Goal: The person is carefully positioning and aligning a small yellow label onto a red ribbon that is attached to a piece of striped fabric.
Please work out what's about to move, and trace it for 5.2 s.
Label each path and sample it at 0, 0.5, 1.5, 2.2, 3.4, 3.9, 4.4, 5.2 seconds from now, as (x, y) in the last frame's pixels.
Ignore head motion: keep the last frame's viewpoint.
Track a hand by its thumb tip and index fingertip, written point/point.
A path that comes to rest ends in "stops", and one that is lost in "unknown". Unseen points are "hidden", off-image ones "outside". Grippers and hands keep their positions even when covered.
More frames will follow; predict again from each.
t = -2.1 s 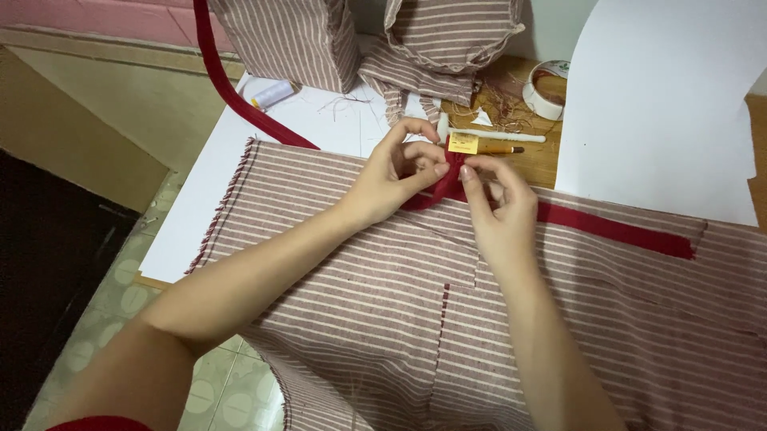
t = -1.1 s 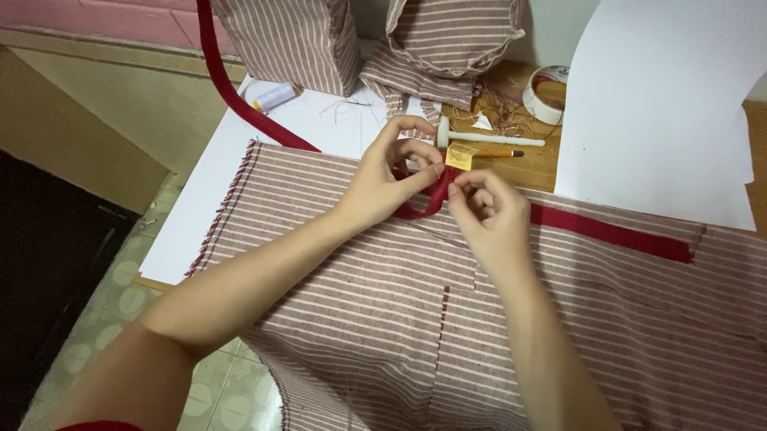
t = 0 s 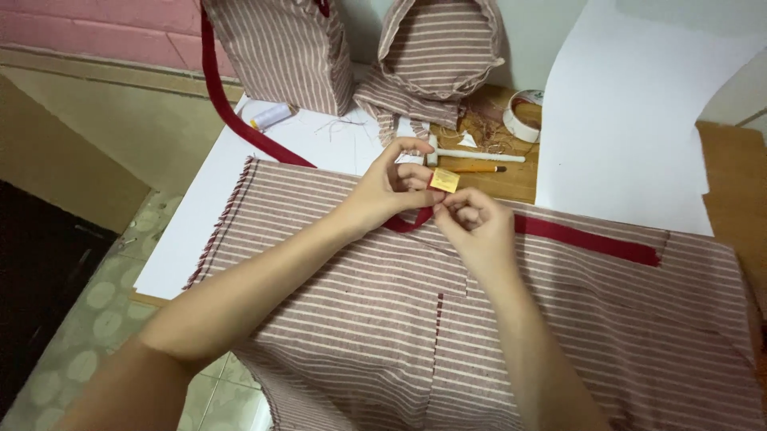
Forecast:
red ribbon strip: (520, 225) (514, 225) (484, 221) (478, 219) (467, 216) stops
small golden-yellow label: (445, 181) (423, 149) (383, 100) (326, 69) (270, 182) (270, 182) (258, 181) (257, 187)
left hand: (441, 201)/(432, 150) (423, 163)/(403, 119) (384, 122)/(341, 99) (327, 91)/(302, 83) (344, 230)/(338, 221) (336, 221)/(327, 217) (262, 190)/(255, 189) (267, 186)/(261, 188)
right hand: (438, 214)/(442, 206) (423, 184)/(423, 186) (399, 164)/(398, 176) (395, 214)/(390, 211) (372, 227)/(376, 223) (373, 230)/(375, 225) (377, 229)/(380, 226) (374, 223)/(377, 219)

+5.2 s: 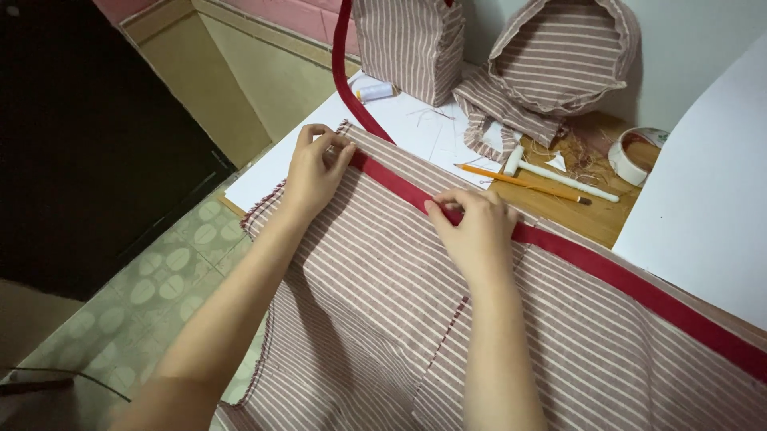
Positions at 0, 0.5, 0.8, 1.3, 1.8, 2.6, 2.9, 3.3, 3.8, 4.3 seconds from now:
left hand: (353, 147)/(347, 149) (325, 152)/(325, 141) (334, 141)/(330, 146) (333, 138)/(333, 148) (348, 144)/(342, 146) (352, 145)/(348, 131) (344, 141)/(346, 130) (341, 139)/(343, 128) (353, 139)/(346, 128) (352, 149)/(344, 128)
right hand: (432, 209)/(437, 207) (435, 211)/(437, 206) (434, 212)/(437, 206) (435, 211)/(436, 205) (434, 212)/(435, 206) (435, 212)/(436, 207) (436, 212)/(435, 207) (434, 214)/(434, 209) (434, 210)/(438, 202) (435, 214)/(443, 192)

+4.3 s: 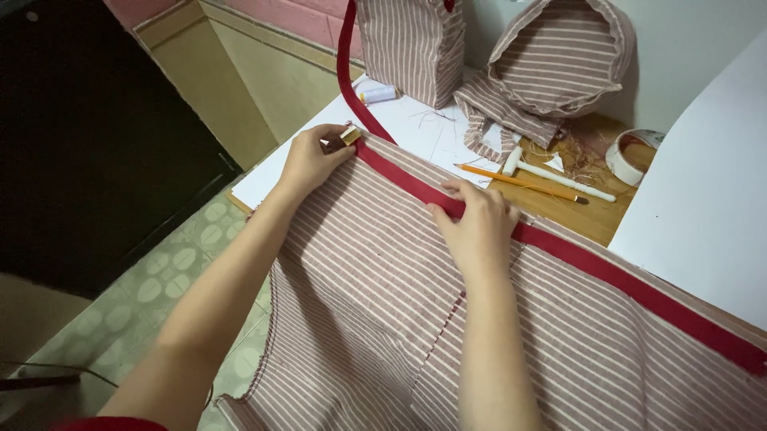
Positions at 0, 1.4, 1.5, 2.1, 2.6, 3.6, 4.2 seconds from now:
left hand: (355, 149)/(347, 129) (349, 135)/(341, 114) (349, 134)/(340, 114) (349, 136)/(336, 112) (344, 135)/(335, 109) (364, 139)/(342, 110) (352, 150)/(349, 108)
right hand: (435, 212)/(443, 191) (488, 204)/(491, 188) (489, 204)/(492, 189) (488, 204)/(489, 189) (472, 201)/(484, 186) (500, 197)/(504, 183) (476, 202)/(486, 184)

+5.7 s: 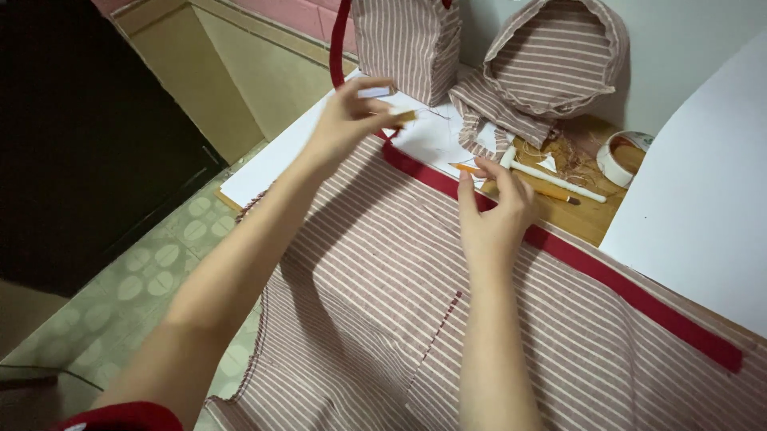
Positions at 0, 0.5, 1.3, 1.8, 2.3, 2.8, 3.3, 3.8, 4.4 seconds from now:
red ribbon strip: (533, 235) (539, 237) (539, 239) (539, 242) stops
small golden-yellow label: (404, 117) (478, 149) (475, 149) (485, 155) (489, 165) stops
left hand: (396, 114)/(394, 85) (473, 149)/(482, 126) (471, 147)/(480, 134) (474, 156)/(481, 154) (479, 182)/(490, 166) (475, 189)/(488, 188) (474, 187)/(481, 196) (473, 186)/(487, 185) (471, 185)/(477, 196)
right hand: (462, 177)/(473, 162) (466, 173)/(478, 162) (457, 184)/(474, 178) (469, 178)/(475, 180) (486, 179)/(488, 177) (491, 176)/(486, 185) (473, 176)/(469, 189) (474, 177)/(471, 190) (481, 178)/(472, 181)

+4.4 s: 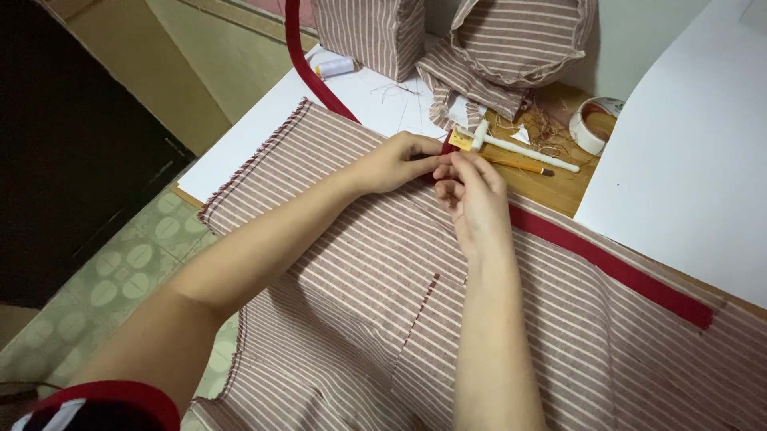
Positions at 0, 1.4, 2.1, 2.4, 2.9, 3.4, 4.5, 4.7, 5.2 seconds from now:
left hand: (446, 163)/(452, 174) (455, 161)/(459, 174) (456, 158)/(469, 161) (443, 163)/(460, 162) (453, 153)/(458, 143) (442, 140)/(447, 139) (445, 137)/(450, 134) (446, 135)/(449, 134) (446, 128)/(457, 114)
right hand: (455, 154)/(446, 158) (472, 145)/(457, 156) (450, 149)/(462, 147) (451, 155)/(473, 147) (445, 158)/(456, 153) (452, 145)/(451, 146) (447, 150)/(480, 135) (446, 150)/(469, 132) (459, 147)/(464, 140)

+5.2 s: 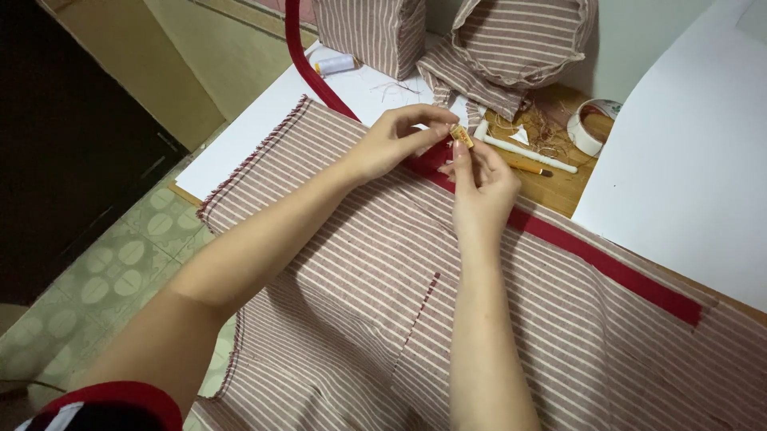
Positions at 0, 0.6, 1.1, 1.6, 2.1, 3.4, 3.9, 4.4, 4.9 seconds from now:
left hand: (447, 127)/(457, 113) (449, 140)/(455, 127) (451, 142)/(457, 127) (450, 145)/(456, 137) (451, 144)/(457, 136) (450, 130)/(454, 126) (448, 128)/(453, 124) (452, 139)/(458, 136) (455, 134)/(462, 125)
right hand: (459, 147)/(464, 140) (462, 144)/(462, 136) (463, 148)/(463, 141) (463, 147)/(464, 148) (465, 149)/(463, 148) (451, 150)/(454, 153) (451, 152)/(453, 153) (445, 156)/(451, 157) (441, 156)/(457, 148)

